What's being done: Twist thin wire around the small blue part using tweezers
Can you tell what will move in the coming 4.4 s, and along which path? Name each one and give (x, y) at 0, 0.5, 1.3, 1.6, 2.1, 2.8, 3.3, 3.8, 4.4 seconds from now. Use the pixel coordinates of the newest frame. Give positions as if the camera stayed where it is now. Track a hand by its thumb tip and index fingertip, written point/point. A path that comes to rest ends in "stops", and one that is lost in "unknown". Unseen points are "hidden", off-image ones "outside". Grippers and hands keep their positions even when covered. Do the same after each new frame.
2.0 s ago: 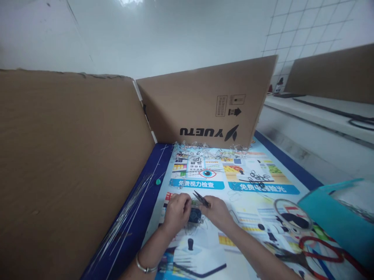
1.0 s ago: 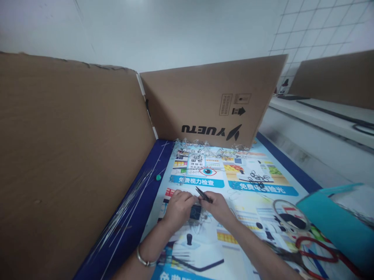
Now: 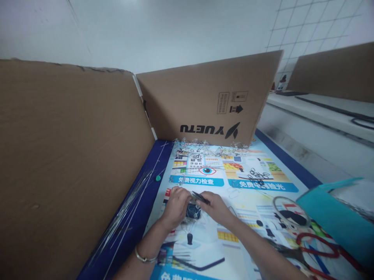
small black pliers: (202, 198) (200, 198) (201, 199) (200, 199) (201, 200) (202, 201) (202, 202) (202, 202) (213, 197)
right hand: (197, 200)/(200, 206) (207, 201)/(206, 199) (208, 202)/(207, 200) (208, 201)/(207, 200) (207, 203)/(208, 202) (206, 204)/(209, 204) (207, 205)/(209, 205) (206, 205)/(209, 205) (215, 201)/(219, 199)

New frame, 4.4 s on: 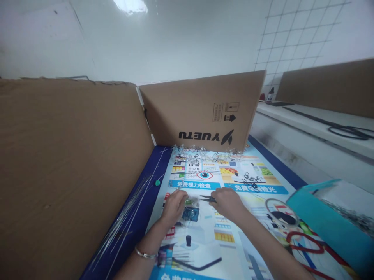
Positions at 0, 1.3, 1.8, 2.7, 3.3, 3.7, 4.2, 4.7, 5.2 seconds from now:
small black pliers: (210, 199) (220, 209) (219, 205) (223, 204) (219, 210) (217, 197) (214, 203) (208, 212) (211, 198)
right hand: (212, 203)/(215, 201) (230, 209)/(227, 210) (229, 210)/(227, 209) (228, 208)/(229, 212) (224, 213)/(223, 215) (216, 204)/(217, 206) (219, 206)/(218, 208) (217, 215)/(214, 216) (210, 200)/(207, 201)

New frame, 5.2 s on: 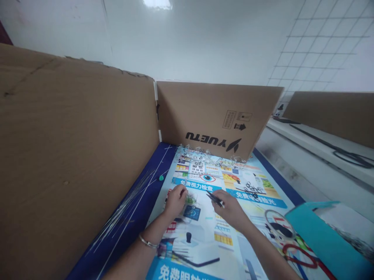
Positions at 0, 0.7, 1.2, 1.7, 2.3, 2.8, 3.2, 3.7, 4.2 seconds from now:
small black pliers: (216, 200) (203, 196) (207, 200) (206, 201) (205, 205) (207, 198) (206, 197) (207, 195) (201, 200)
thin silver wire ornament: (189, 199) (194, 201) (197, 208) (198, 212) (199, 214) (199, 212) (199, 211) (198, 214) (197, 214)
left hand: (185, 191)/(187, 195) (189, 194)/(190, 197) (192, 196)/(193, 200) (194, 199)/(195, 202) (195, 200)/(195, 203) (195, 199)/(195, 203) (195, 199)/(196, 203) (194, 200)/(195, 204) (196, 202)/(197, 205)
right hand: (215, 202)/(212, 202) (199, 201)/(199, 203) (203, 206)/(204, 208) (203, 207)/(205, 209) (205, 210)/(206, 213) (205, 205)/(206, 206) (200, 201)/(201, 204) (205, 200)/(208, 203) (200, 210)/(204, 210)

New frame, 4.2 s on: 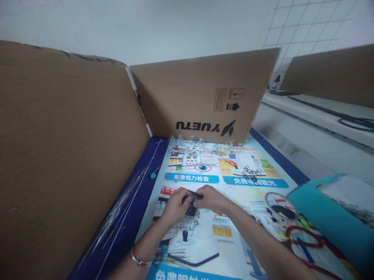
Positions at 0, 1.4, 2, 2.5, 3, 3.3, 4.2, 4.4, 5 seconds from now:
small black pliers: (196, 194) (197, 195) (197, 200) (200, 191) (199, 191) (199, 193) (202, 185) (213, 187) (190, 192)
thin silver wire ornament: (192, 210) (192, 207) (191, 212) (191, 207) (192, 205) (192, 207) (183, 198) stops
left hand: (189, 198)/(191, 201) (187, 197)/(187, 200) (185, 201)/(189, 202) (185, 195)/(188, 196) (185, 200)/(191, 199) (190, 199)/(193, 200) (180, 190)/(181, 193) stops
right hand: (195, 205)/(200, 205) (201, 200)/(199, 201) (201, 204)/(199, 208) (195, 197)/(200, 200) (195, 196)/(199, 198) (193, 199)/(198, 201) (195, 188)/(201, 193) (204, 188)/(205, 190) (189, 195)/(194, 192)

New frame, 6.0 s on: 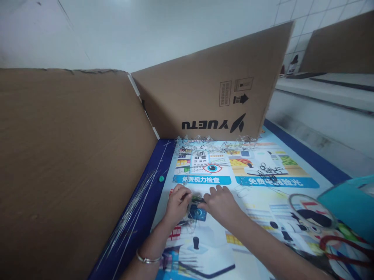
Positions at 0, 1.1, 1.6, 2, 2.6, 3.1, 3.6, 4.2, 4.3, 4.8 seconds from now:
small black pliers: (201, 201) (201, 200) (199, 199) (199, 199) (199, 199) (199, 199) (200, 199) (199, 199) (200, 199) (203, 190)
thin silver wire ornament: (192, 209) (194, 208) (192, 204) (193, 204) (193, 204) (192, 204) (192, 204) (193, 205) (193, 206) (190, 195)
left hand: (190, 194)/(192, 198) (192, 198)/(195, 200) (190, 195)/(190, 198) (191, 196)/(191, 199) (192, 195)/(192, 200) (192, 195)/(192, 200) (190, 195)/(191, 199) (192, 196)/(194, 200) (192, 196)/(194, 200) (185, 190)/(187, 192)
right hand: (200, 205)/(209, 201) (200, 204)/(207, 201) (200, 203)/(208, 199) (200, 203)/(208, 199) (200, 203)/(208, 200) (200, 203)/(208, 202) (200, 203)/(208, 199) (201, 204)/(208, 202) (201, 204)/(208, 201) (198, 197)/(207, 197)

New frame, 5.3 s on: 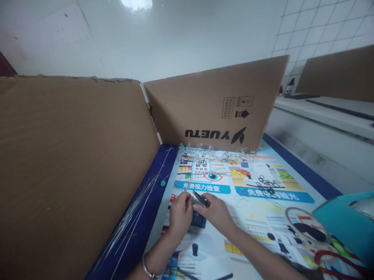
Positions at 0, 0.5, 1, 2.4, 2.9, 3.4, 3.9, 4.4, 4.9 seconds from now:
small black pliers: (202, 199) (204, 199) (211, 190) (209, 194) (209, 195) (206, 196) (200, 206) (202, 204) (203, 200)
thin silver wire ornament: (194, 208) (197, 212) (203, 211) (204, 222) (202, 217) (199, 215) (192, 213) (194, 213) (197, 215)
left hand: (190, 198)/(193, 201) (190, 199)/(192, 202) (193, 203)/(196, 205) (199, 207)/(202, 211) (198, 207)/(201, 211) (196, 203)/(196, 206) (188, 197)/(190, 198) (188, 198)/(190, 200) (191, 198)/(192, 201)
right hand: (198, 205)/(202, 205) (202, 200)/(204, 206) (206, 194)/(207, 198) (202, 200)/(204, 203) (202, 202)/(203, 204) (201, 201)/(202, 204) (207, 207)/(204, 207) (211, 203)/(208, 204) (209, 201)/(208, 202)

